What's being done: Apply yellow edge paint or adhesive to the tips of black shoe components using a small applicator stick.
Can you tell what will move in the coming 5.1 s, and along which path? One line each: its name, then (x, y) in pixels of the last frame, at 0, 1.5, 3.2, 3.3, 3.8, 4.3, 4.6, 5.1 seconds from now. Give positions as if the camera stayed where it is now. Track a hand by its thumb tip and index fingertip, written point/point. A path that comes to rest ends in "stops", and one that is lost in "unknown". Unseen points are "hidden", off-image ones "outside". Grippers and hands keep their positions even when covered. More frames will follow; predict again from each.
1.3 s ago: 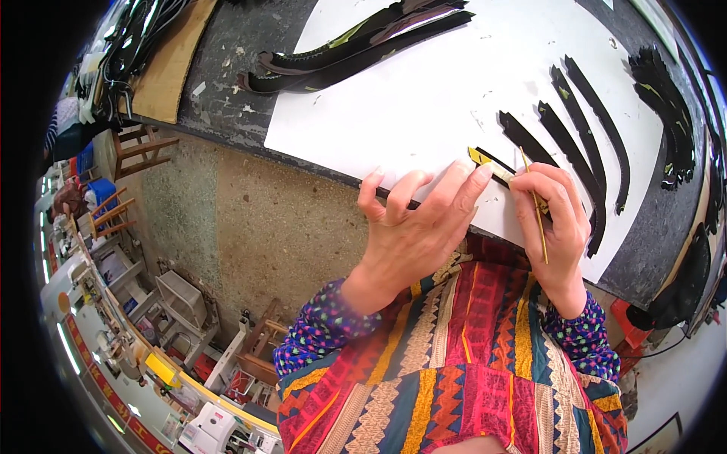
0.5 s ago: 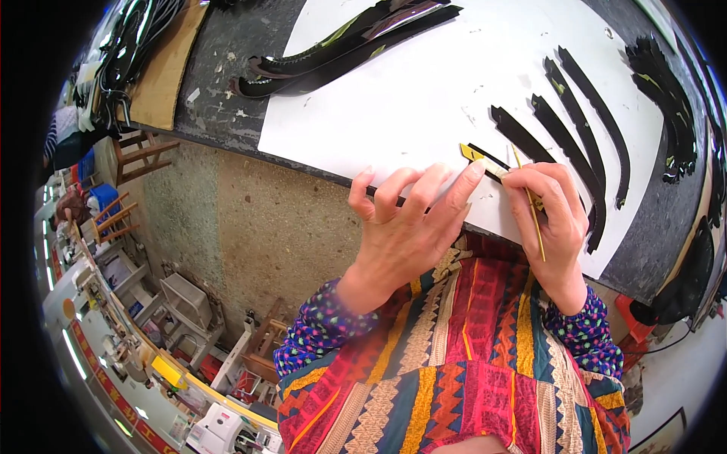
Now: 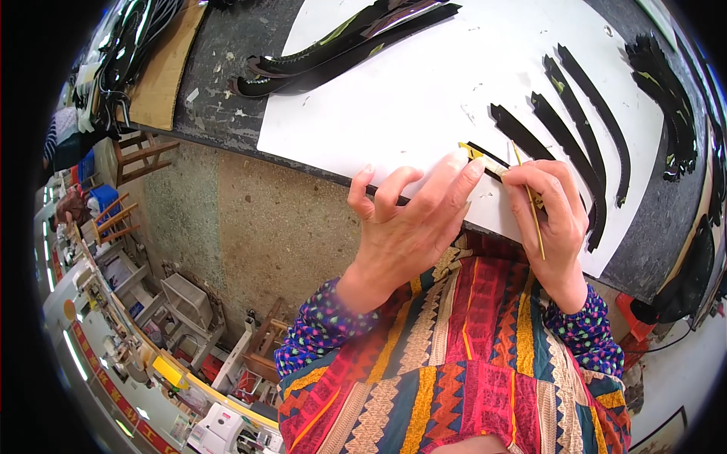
thin yellow applicator stick: (530, 202) (555, 210) (520, 196) (510, 184) (630, 201) (632, 210) (628, 217) (628, 223)
yellow and white template strip: (492, 167) (503, 170) (485, 157) (472, 147) (622, 145) (629, 172) (625, 181) (625, 187)
curved black shoe strip: (527, 142) (527, 142) (527, 142) (527, 142) (553, 179) hidden hidden hidden
curved black shoe strip: (500, 162) (500, 162) (500, 162) (500, 162) (527, 186) (518, 173) (534, 144) (556, 124)
left hand: (452, 201)/(474, 169) (449, 201)/(481, 173) (440, 190)/(469, 163) (428, 182)/(446, 153) (511, 176)/(536, 153) (510, 163)/(515, 147) (530, 128)/(544, 114) (558, 107)/(567, 90)
right hand: (511, 184)/(513, 171) (538, 199)/(541, 184) (512, 181)/(512, 166) (502, 172)/(504, 155) (625, 171)/(627, 161) (633, 196)/(634, 186) (631, 200)/(631, 193) (629, 206)/(630, 202)

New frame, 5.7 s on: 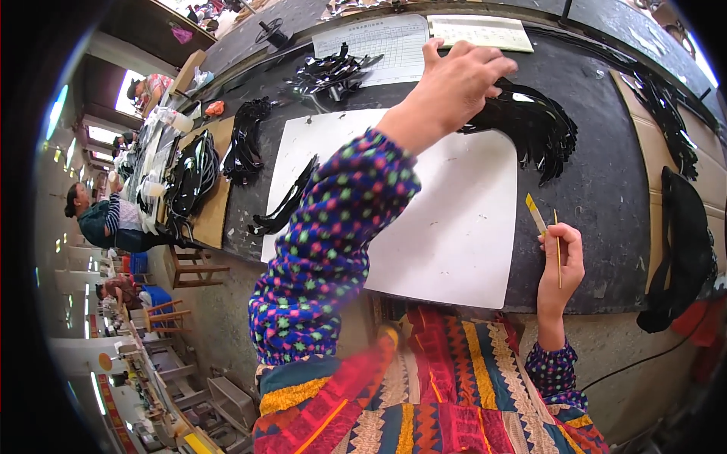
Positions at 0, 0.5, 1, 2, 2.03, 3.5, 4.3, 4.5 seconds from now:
thin yellow applicator stick: (558, 249) (558, 249) (534, 235) (458, 213) (459, 210) hidden (433, 225) (433, 229)
yellow and white template strip: (537, 218) (534, 219) (498, 206) (479, 202) stops
curved black shoe strip: hidden hidden hidden (410, 208) (410, 206) (393, 151) (395, 193) (395, 193)
curved black shoe strip: (290, 202) (290, 202) (300, 198) (407, 234) (409, 234) (412, 241) (405, 244) (403, 242)
right hand: (551, 234)/(550, 229) (548, 235)/(547, 232) (522, 221)/(519, 215) (438, 204)/(439, 199) (438, 202)/(439, 197) (436, 142)/(432, 137) (431, 223)/(418, 210) (429, 205)/(417, 196)

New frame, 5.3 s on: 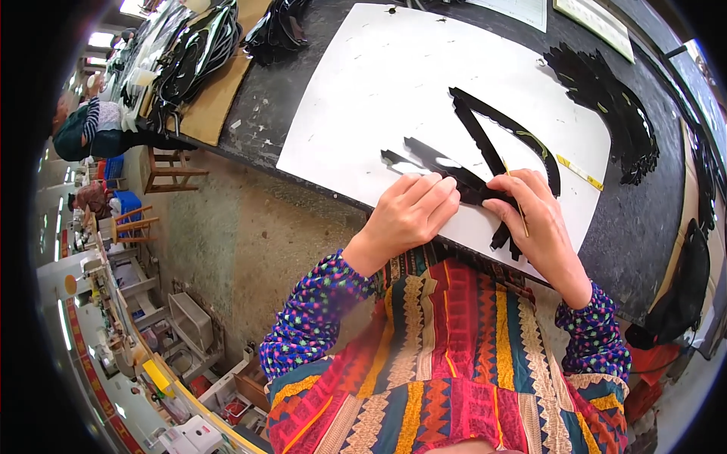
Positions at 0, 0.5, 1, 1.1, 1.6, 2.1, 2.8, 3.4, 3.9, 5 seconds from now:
thin yellow applicator stick: (517, 199) (516, 189) (510, 180) (507, 182) (603, 181) (547, 173) (601, 192) (600, 211) (524, 129) (512, 129)
yellow and white template strip: (579, 173) (579, 173) (579, 173) (579, 173) (579, 173) (579, 173) (579, 177) (579, 180) (486, 107) (484, 115)
curved black shoe strip: (468, 179) (472, 177) (468, 164) (472, 168) (566, 139) hidden hidden hidden hidden hidden
curved black shoe strip: hidden hidden hidden hidden (483, 191) (490, 167) (482, 179) stops
curved black shoe strip: hidden hidden hidden hidden hidden (494, 199) (477, 198) stops
left hand: (445, 204)/(451, 195) (446, 211)/(452, 198) (454, 212)/(460, 190) (458, 210)/(463, 180) (452, 205)/(463, 178) (471, 193)/(484, 163) (471, 182)/(484, 149) (453, 160)/(469, 132) (447, 165)/(468, 131) (443, 162)/(458, 129)
right hand: (493, 203)/(497, 184) (497, 182)/(495, 169) (492, 169)/(490, 158) (488, 173)/(486, 159) (577, 147)/(572, 135) (534, 165)/(532, 148) (587, 183)/(591, 169) (596, 196)/(596, 183) (509, 130)/(507, 110) (499, 144)/(500, 113)

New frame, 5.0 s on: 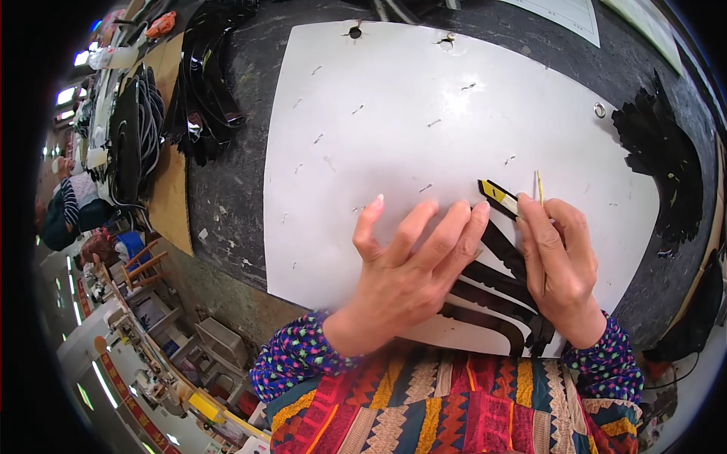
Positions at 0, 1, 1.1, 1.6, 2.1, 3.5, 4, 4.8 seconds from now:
thin yellow applicator stick: (542, 210) (538, 204) (537, 214) (536, 206) (545, 214) (564, 199) (559, 206) (570, 256)
yellow and white template strip: (507, 201) (494, 206) (496, 204) (509, 202) (520, 208) (474, 222) (470, 227) (502, 276)
left hand: (454, 249)/(471, 210) (454, 246)/(478, 217) (452, 243)/(480, 212) (449, 244)/(485, 208) (448, 238)/(484, 202) (449, 229)/(500, 204) (459, 233)/(503, 205) (431, 251)/(469, 225)
right hand: (523, 222)/(529, 194) (521, 221)/(523, 194) (520, 221)/(522, 194) (519, 220)/(524, 194) (529, 230)/(534, 202) (531, 188)/(510, 192) (527, 195)/(512, 194) (548, 236)/(552, 227)

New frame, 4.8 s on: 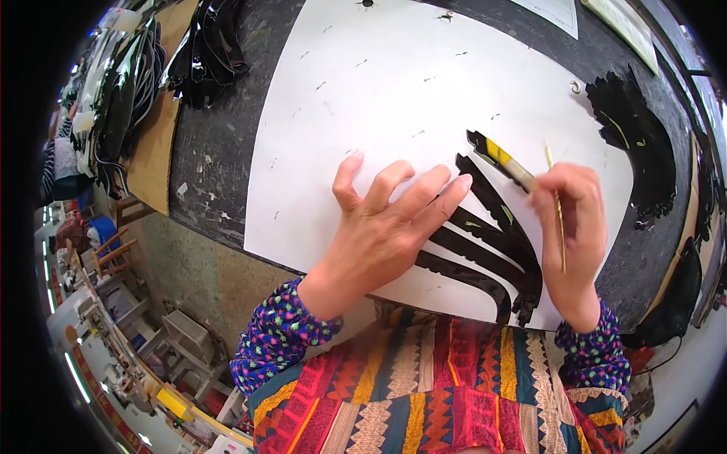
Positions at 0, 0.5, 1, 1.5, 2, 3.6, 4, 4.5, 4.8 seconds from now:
thin yellow applicator stick: (558, 208) (518, 218) (511, 221) (509, 223) (511, 225) (525, 249) (525, 247) (528, 248) (545, 235)
yellow and white template strip: (513, 168) (486, 186) (486, 186) (484, 186) (485, 189) (494, 197) (494, 197) (497, 198) (499, 205)
left hand: (418, 209)/(458, 181) (427, 217)/(455, 192) (431, 214)/(457, 198) (424, 211)/(468, 186) unknown
right hand: (535, 192)/(540, 178) (503, 207)/(504, 190) (500, 209)/(501, 193) (498, 213)/(500, 194) (498, 214)/(499, 197) (514, 237)/(519, 219) (514, 236)/(519, 218) (517, 239)/(519, 222) (526, 236)/(530, 217)

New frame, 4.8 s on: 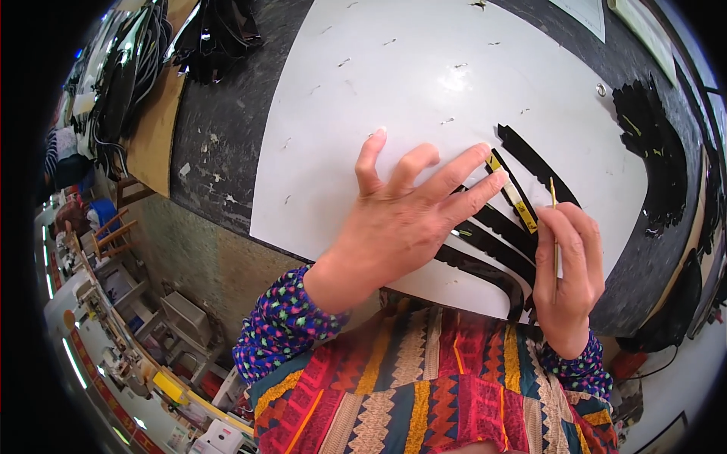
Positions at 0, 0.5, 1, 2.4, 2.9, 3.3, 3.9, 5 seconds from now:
thin yellow applicator stick: (557, 227) (551, 199) (550, 200) (531, 239) (533, 240) stops
yellow and white template strip: (511, 193) (502, 173) (504, 171) (508, 188) (510, 190) (509, 190) (508, 192) (513, 196)
right hand: (537, 226)/(542, 207) (520, 181)/(506, 179) (524, 179)/(509, 180) (517, 220)/(523, 208) (518, 222)/(525, 212) (518, 222)/(524, 211) (518, 225)/(525, 213) (520, 228)/(527, 216)

